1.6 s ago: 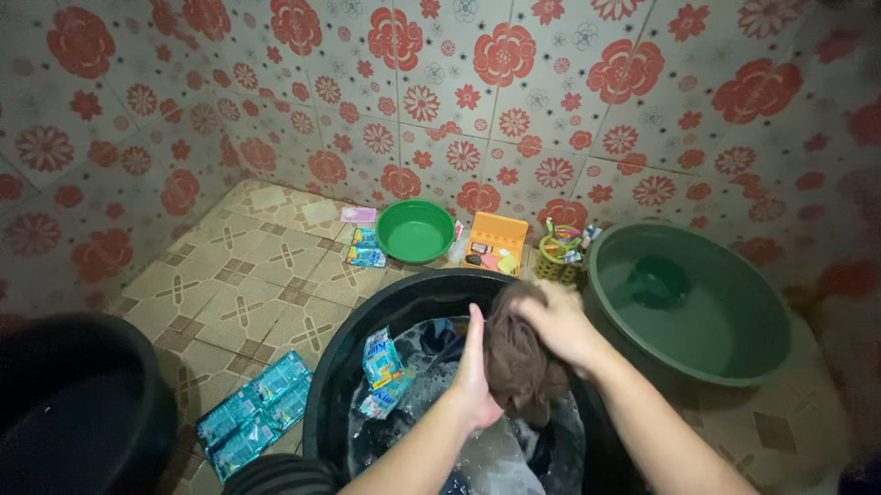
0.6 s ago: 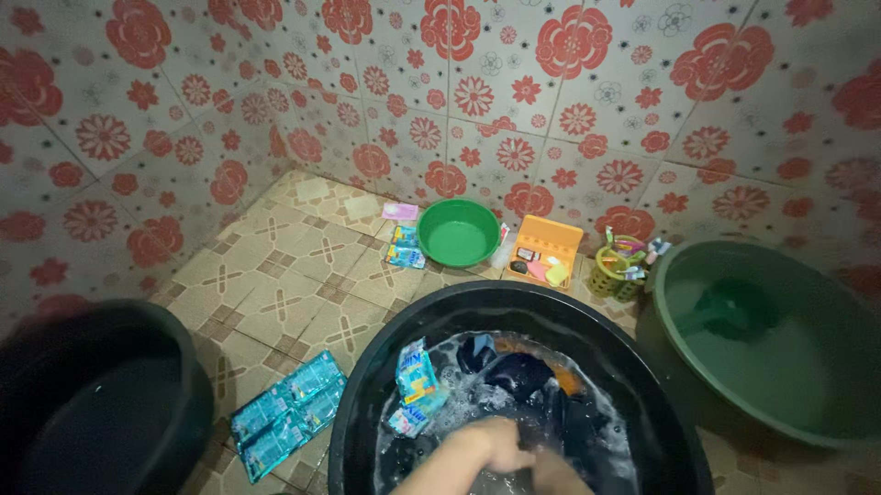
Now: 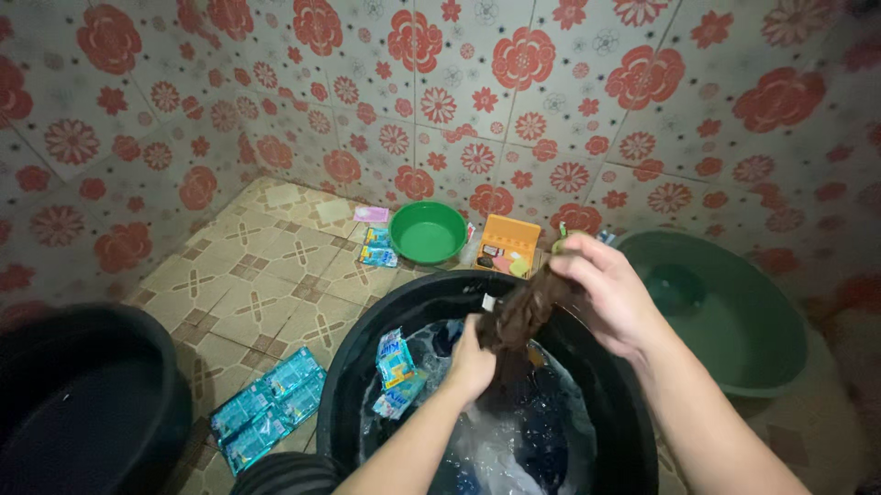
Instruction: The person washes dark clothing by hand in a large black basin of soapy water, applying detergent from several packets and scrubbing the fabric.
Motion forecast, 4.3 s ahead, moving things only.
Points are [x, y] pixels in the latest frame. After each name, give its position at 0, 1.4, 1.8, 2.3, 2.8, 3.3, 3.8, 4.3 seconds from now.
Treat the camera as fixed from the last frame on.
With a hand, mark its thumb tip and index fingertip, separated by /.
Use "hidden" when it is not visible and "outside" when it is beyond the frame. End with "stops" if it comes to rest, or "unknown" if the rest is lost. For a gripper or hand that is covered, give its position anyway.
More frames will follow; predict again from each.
brown garment: [520, 319] [517, 318] [538, 345] [515, 375] [582, 391] outside outside [795, 479]
left hand: [503, 342]/[491, 319] [521, 329]/[543, 337] [564, 360]/[561, 377] [546, 399]/[533, 390] [572, 426]/[559, 355] outside outside [733, 481]/[744, 429]
right hand: [556, 271]/[555, 270] [566, 268]/[514, 275] [521, 305]/[521, 302] [496, 346]/[504, 339] [583, 368]/[573, 350] outside outside outside

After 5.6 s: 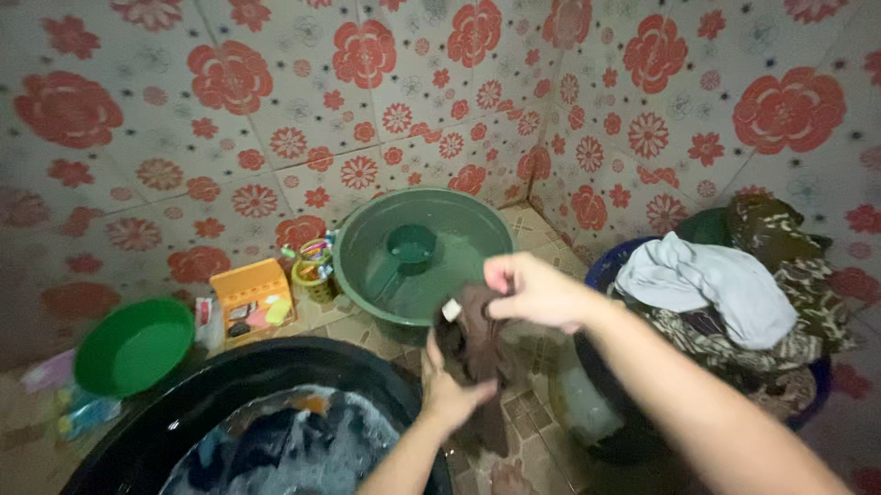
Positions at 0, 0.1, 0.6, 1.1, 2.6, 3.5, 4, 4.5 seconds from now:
brown garment: [475, 351] [467, 341] outside outside [752, 287] hidden hidden hidden
left hand: [491, 383]/[435, 321] [471, 339]/[445, 299] [306, 463]/[260, 417] outside [628, 411]/[606, 342] outside outside/[260, 480] outside
right hand: [492, 316]/[507, 295] [495, 315]/[501, 287] [320, 405]/[317, 408] outside [740, 300]/[775, 265] outside [199, 449]/[207, 455] [252, 494]/outside

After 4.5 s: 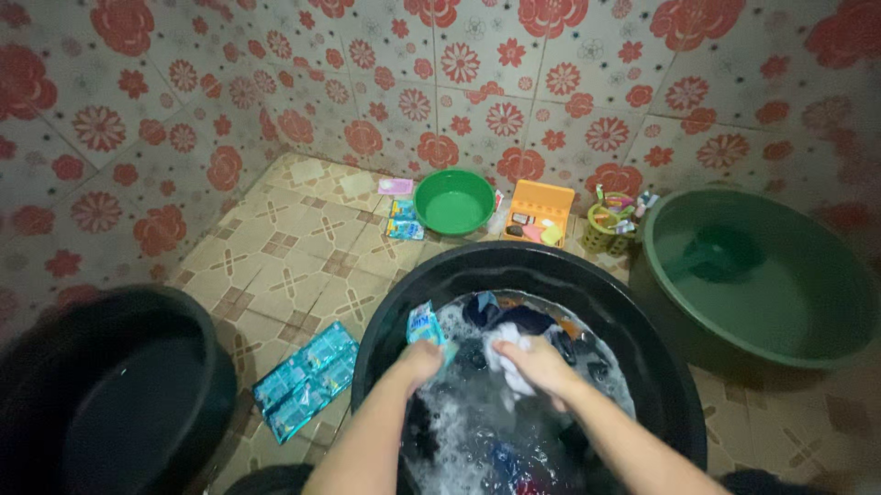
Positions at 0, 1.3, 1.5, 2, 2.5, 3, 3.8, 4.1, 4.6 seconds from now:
small white cloth: [509, 357] [550, 359] [557, 364] [586, 297] [589, 350] [597, 307] [579, 299] [572, 296] [539, 322]
blue detergent packet: [425, 327] [452, 339] [454, 331] [521, 287] [547, 359] [577, 345] [536, 321] [480, 320] [428, 367]
left hand: [446, 359]/[439, 354] [447, 347]/[444, 335] [449, 338]/[445, 329] [508, 284]/[502, 246] [528, 309]/[526, 302] [550, 290]/[538, 295] [512, 275]/[512, 277] [464, 299]/[459, 293] [494, 297]/[517, 310]
right hand: [498, 348]/[499, 359] [541, 335]/[537, 340] [545, 344]/[542, 334] [588, 262]/[582, 262] [562, 307]/[537, 289] [556, 319]/[557, 275] [579, 276]/[575, 254] [584, 260]/[575, 252] [541, 273]/[531, 286]

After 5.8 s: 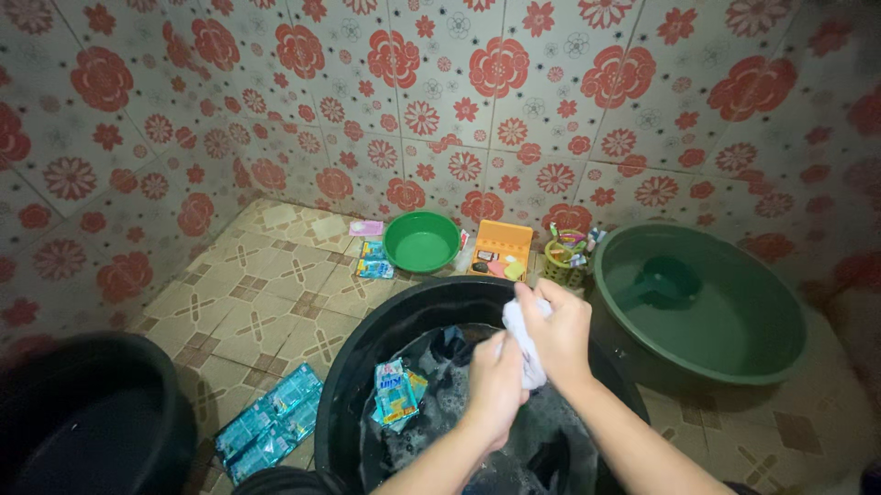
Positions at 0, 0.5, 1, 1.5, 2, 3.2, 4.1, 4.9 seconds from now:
small white cloth: [523, 337] [479, 339] [482, 320] [516, 300] [505, 337] [496, 330] [500, 334] [491, 334]
left hand: [511, 340]/[525, 350] [461, 299]/[482, 316] [467, 299]/[483, 304] [505, 318]/[523, 339] [483, 307]/[505, 329] [481, 310]/[496, 323] [467, 302]/[490, 316] [478, 309]/[491, 329]
right hand: [512, 292]/[525, 311] [484, 351]/[486, 361] [495, 323]/[487, 310] [502, 301]/[506, 288] [509, 303]/[515, 314] [506, 318]/[509, 319] [488, 336]/[500, 348] [477, 335]/[504, 352]

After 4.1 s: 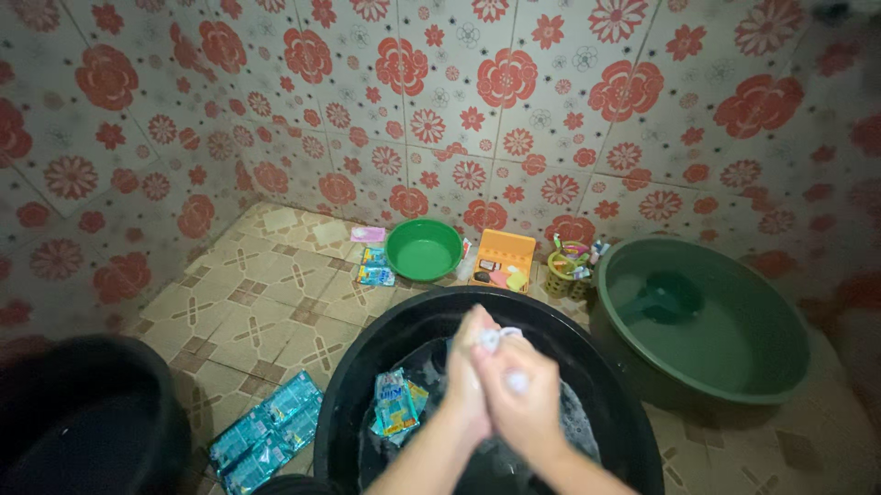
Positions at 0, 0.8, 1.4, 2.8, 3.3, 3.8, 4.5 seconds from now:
small white cloth: [501, 346] [492, 347] [521, 340] [513, 355] [537, 336] [514, 333] [533, 354]
left hand: [469, 313]/[491, 328] [480, 321]/[492, 341] [502, 320]/[516, 345] [479, 323]/[506, 349] [514, 336]/[533, 372] [519, 336]/[530, 364] [515, 338]/[532, 357]
right hand: [490, 348]/[501, 360] [478, 346]/[504, 365] [523, 318]/[525, 312] [484, 336]/[499, 346] [531, 297]/[531, 306] [531, 310]/[525, 314] [516, 317]/[521, 318]

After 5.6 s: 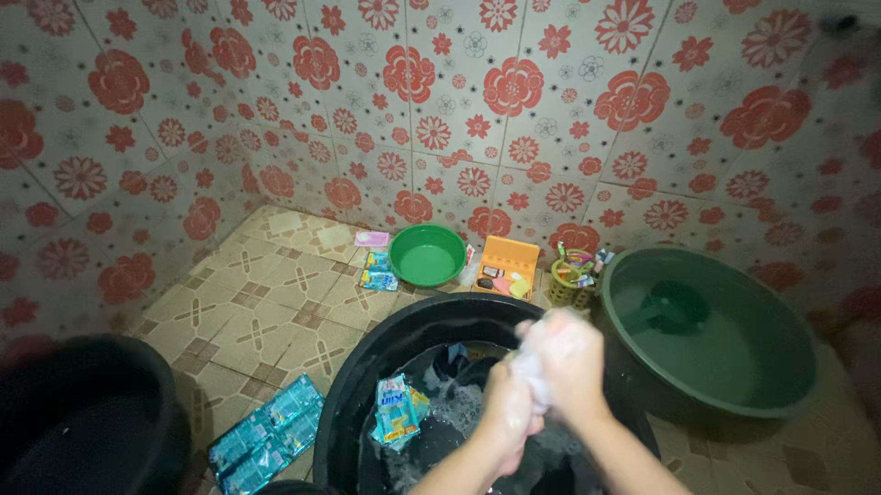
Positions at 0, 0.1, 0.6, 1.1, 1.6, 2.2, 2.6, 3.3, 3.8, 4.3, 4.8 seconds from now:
small white cloth: [533, 368] [541, 364] [517, 340] [502, 379] [549, 340] [514, 346] [537, 361] [548, 355] [549, 348] [520, 351] [486, 375]
left hand: [515, 356]/[532, 368] [528, 353]/[541, 370] [507, 333]/[517, 343] [496, 334]/[511, 348] [525, 351]/[538, 367] [505, 333]/[516, 353] [535, 365]/[548, 379] [536, 366]/[544, 393] [531, 361]/[544, 380] [519, 346]/[518, 360] [502, 318]/[503, 337]
right hand: [523, 333]/[538, 338] [539, 328]/[538, 323] [512, 338]/[520, 324] [495, 358]/[510, 364] [531, 327]/[547, 336] [524, 352]/[528, 357] [534, 332]/[543, 331] [530, 328]/[542, 339] [544, 328]/[548, 326] [516, 357]/[523, 360] [471, 394]/[480, 382]

